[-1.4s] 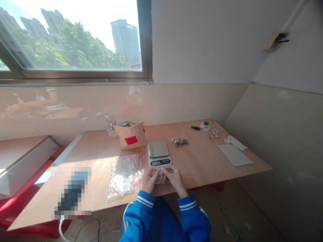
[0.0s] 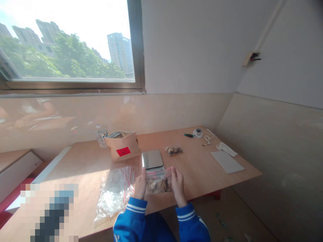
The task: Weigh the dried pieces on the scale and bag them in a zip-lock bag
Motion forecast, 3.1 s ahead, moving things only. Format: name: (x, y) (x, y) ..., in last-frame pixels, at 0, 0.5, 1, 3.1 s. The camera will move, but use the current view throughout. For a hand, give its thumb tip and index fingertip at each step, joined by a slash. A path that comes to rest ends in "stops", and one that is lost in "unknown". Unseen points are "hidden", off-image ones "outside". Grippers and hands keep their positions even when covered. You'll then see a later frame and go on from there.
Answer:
clear zip-lock bag of dried pieces: (159, 182) (179, 158) stops
brown paper pouch with red label: (124, 147) (124, 147) (124, 147) (132, 162)
left hand: (145, 168)/(154, 178) (145, 171)/(153, 181) (118, 135)/(113, 129) (127, 159)/(128, 155)
right hand: (174, 167)/(168, 172) (189, 149)/(194, 149) (175, 164)/(173, 161) unknown

